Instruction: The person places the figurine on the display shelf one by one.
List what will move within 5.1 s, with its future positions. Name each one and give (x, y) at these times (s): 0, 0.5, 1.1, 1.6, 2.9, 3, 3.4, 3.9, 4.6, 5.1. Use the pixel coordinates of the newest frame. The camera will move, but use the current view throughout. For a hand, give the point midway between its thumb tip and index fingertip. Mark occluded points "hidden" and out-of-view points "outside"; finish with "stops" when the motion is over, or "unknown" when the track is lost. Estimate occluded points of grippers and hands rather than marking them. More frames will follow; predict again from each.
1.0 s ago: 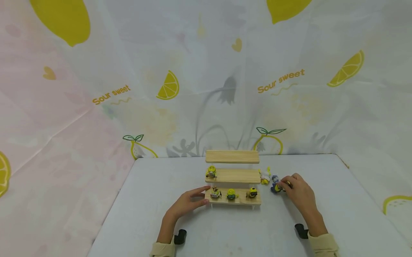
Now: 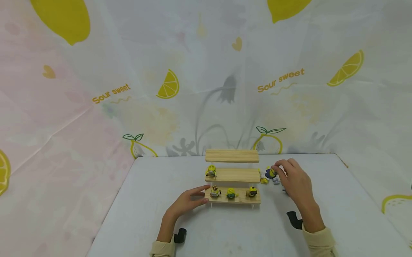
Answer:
yellow minion figurine with dark blue cape: (270, 173) (254, 167) (236, 166) (229, 170) stops
right hand: (271, 169) (254, 163) (234, 162) (225, 166) (230, 167) (233, 168) (243, 171) (253, 174) (268, 181) (282, 189)

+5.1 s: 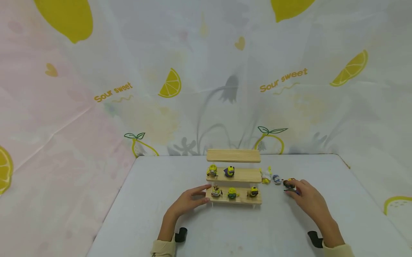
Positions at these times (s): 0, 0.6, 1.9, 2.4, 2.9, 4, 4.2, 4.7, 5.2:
gray shark-like figurine with blue base: (294, 193) (294, 193) (292, 192) (294, 190) (293, 188) (291, 186) (292, 185) (292, 183) (282, 176)
right hand: (284, 190) (296, 195) (293, 198) (296, 196) (292, 195) (289, 190) (291, 190) (288, 184) (280, 174)

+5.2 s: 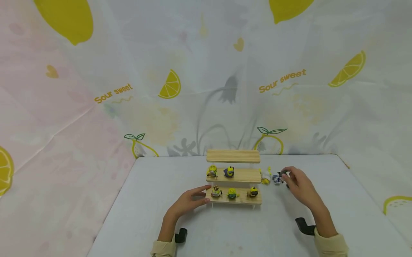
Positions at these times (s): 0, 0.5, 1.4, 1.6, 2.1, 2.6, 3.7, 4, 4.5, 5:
gray shark-like figurine with blue base: (281, 176) (269, 168) (252, 171) stops
right hand: (279, 174) (265, 166) (249, 168) (248, 169) (246, 170) (254, 167) (267, 169) (267, 169) (267, 171) (271, 176)

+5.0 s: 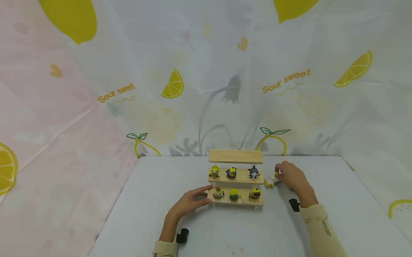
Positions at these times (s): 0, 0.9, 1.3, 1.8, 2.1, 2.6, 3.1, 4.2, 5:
white and yellow long-eared figurine: (271, 181) (268, 180) (269, 181) (271, 181) (275, 180) (276, 170) (261, 157) (223, 148) (217, 149)
right hand: (273, 177) (261, 178) (261, 184) (264, 184) (269, 183) (272, 173) (257, 161) (218, 151) (212, 152)

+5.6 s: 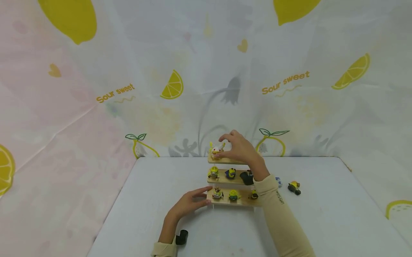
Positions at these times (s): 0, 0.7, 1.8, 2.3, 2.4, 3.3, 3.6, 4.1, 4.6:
small pale blue figurine: (279, 182) (279, 182) (279, 182) (279, 182) (279, 182) (277, 180) (278, 179) (281, 174) (280, 170)
right hand: (214, 150) (238, 150) (267, 163) (272, 172) (272, 174) (275, 182) (275, 182) (277, 179) (277, 171)

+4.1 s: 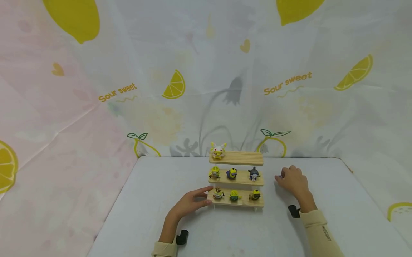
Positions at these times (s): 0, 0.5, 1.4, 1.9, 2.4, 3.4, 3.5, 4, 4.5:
small pale blue figurine: (283, 175) (281, 171) (273, 154) (262, 150) (247, 148) (235, 151) stops
right hand: (278, 180) (278, 171) (271, 154) (259, 149) (244, 148) (231, 150) (230, 150) (232, 155) (232, 156)

